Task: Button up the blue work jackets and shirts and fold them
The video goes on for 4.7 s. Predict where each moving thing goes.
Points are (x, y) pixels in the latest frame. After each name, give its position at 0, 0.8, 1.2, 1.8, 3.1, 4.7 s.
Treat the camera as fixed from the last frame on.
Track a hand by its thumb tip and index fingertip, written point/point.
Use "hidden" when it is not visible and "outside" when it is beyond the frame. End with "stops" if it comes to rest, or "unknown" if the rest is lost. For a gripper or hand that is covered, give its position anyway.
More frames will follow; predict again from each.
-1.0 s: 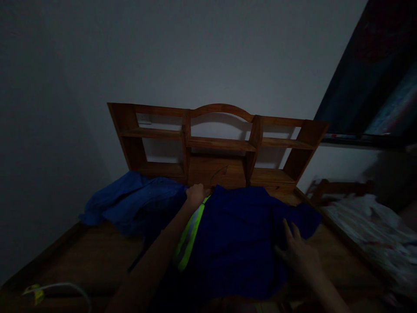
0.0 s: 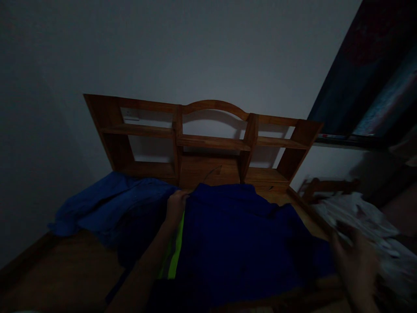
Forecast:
left hand: (188, 196)/(191, 195) (191, 195)/(197, 192) (197, 199)/(202, 196) (198, 198)/(202, 197) (196, 201)/(201, 199) (177, 187)/(177, 182)
right hand: (333, 233)/(337, 223) (203, 201)/(202, 194) (204, 200)/(202, 197) (205, 200)/(201, 199) (206, 201)/(201, 199) (260, 212)/(265, 200)

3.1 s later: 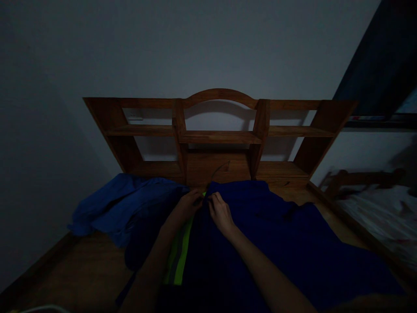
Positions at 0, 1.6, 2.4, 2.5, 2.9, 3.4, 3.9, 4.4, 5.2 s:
dark blue work jacket with reflective stripe: (240, 248) (228, 243) (241, 249) (242, 248) (240, 237) (233, 230) (232, 236) stops
left hand: (201, 202)/(207, 199) (181, 188)/(181, 182) (216, 207)/(219, 201) (219, 205)/(221, 200) (228, 201)/(233, 201) (228, 197)/(232, 195) (228, 197)/(230, 195) (229, 198)/(231, 196) (229, 201)/(235, 195)
right hand: (212, 202)/(207, 200) (274, 213)/(280, 199) unknown

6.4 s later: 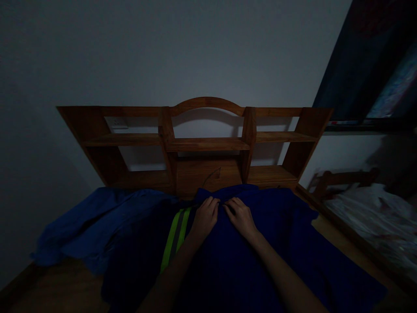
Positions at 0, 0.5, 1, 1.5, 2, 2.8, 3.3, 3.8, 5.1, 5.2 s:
dark blue work jacket with reflective stripe: (225, 252) (221, 249) (222, 251) (222, 253) (221, 253) (222, 254) (221, 254) (222, 254) (219, 245) (219, 245)
left hand: (217, 205)/(222, 202) (192, 196)/(194, 195) (228, 213)/(232, 203) (225, 211)/(228, 210) (226, 213)/(229, 209) (228, 215)/(231, 209) (226, 212)/(229, 210) (227, 212)/(229, 212) (206, 205)/(208, 204) (202, 206)/(202, 205)
right hand: (228, 207)/(224, 205) (225, 215)/(226, 201) (238, 215)/(229, 209) (236, 211)/(231, 209) (236, 211)/(231, 209) (235, 210)/(232, 211) (234, 210)/(232, 211) (234, 210)/(232, 211) (250, 214)/(255, 200) (262, 215)/(269, 206)

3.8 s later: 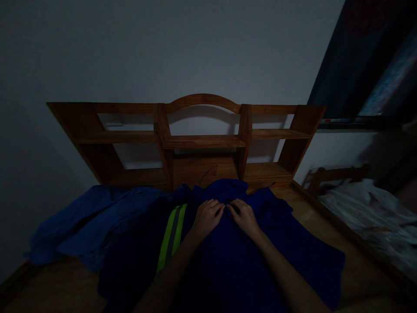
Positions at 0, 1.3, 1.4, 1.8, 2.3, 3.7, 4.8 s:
dark blue work jacket with reflective stripe: (218, 248) (215, 239) (215, 240) (212, 242) stops
left hand: (223, 208)/(225, 207) (202, 201)/(204, 200) (198, 202)/(198, 202) (228, 217)/(235, 209) (230, 219)/(234, 215) (230, 213)/(232, 207) (228, 217)/(233, 211)
right hand: (230, 205)/(228, 207) (246, 210)/(250, 196) (257, 210)/(264, 201) (263, 237)/(267, 217) (275, 200)/(277, 186) (239, 210)/(235, 212) (240, 210)/(235, 212)

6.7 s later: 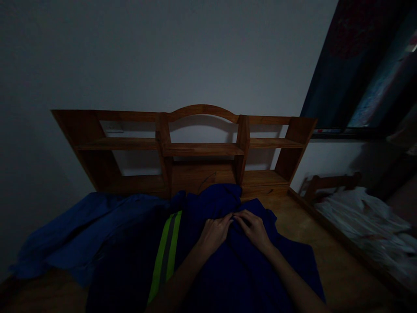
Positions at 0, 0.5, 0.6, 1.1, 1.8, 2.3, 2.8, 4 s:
left hand: (232, 223)/(234, 214) (231, 220)/(233, 218) (230, 219)/(233, 219) (226, 216)/(228, 219) (205, 205)/(208, 203) (229, 220)/(240, 209) (228, 216)/(233, 213) (231, 223)/(236, 214)
right hand: (239, 218)/(233, 215) (239, 218)/(239, 203) (238, 218)/(238, 203) (239, 219)/(236, 205) (235, 218)/(235, 214) (236, 216)/(234, 222) (237, 216)/(236, 217) (238, 217)/(233, 216)

